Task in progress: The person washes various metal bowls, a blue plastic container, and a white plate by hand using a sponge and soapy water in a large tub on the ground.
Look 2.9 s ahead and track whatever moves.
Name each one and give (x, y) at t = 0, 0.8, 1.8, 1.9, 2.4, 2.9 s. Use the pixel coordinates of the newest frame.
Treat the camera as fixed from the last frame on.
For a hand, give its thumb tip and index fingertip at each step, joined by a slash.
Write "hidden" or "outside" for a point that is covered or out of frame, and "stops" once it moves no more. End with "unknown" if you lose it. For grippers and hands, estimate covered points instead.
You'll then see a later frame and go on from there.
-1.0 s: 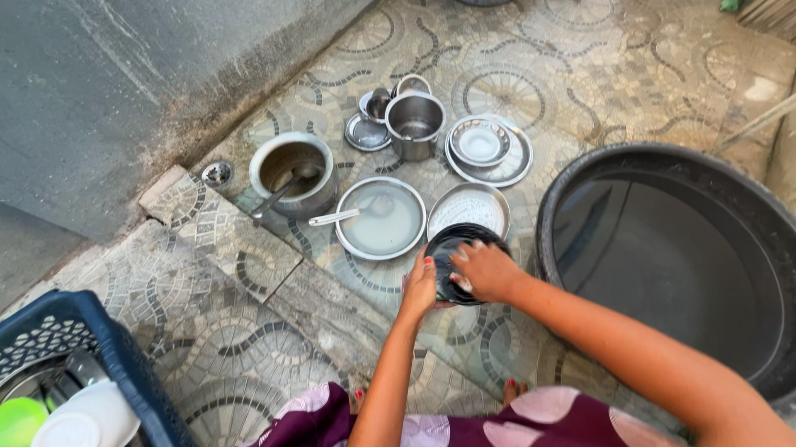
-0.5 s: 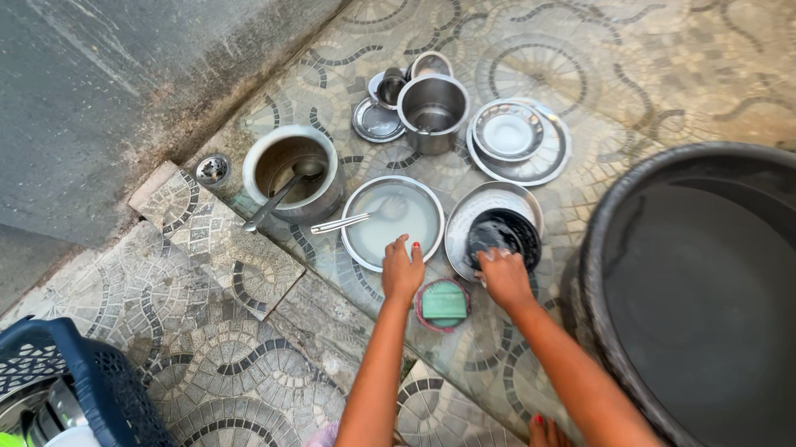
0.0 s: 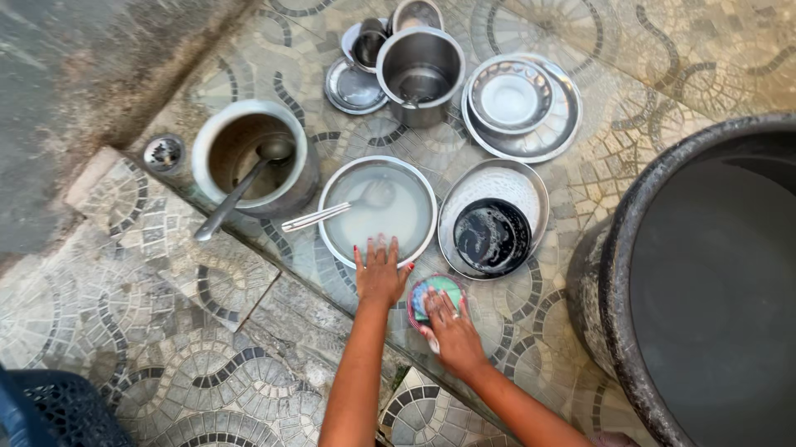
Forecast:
shiny steel serving spoon: (341, 209) (359, 252) (350, 226) (346, 234) (334, 217) (375, 266)
blue scrubbing sponge: (422, 302) (433, 289) (434, 292) (434, 291) (426, 244) (385, 281)
left hand: (412, 264)/(394, 235) (385, 239)/(376, 216) (401, 216)/(393, 217) (387, 210)/(382, 207) (336, 207)/(333, 194) (387, 247)/(387, 232)
right hand: (421, 326)/(427, 296) (439, 304)/(438, 287) (442, 306)/(441, 290) (444, 300)/(441, 291) (443, 241)/(431, 240) (386, 282)/(389, 260)

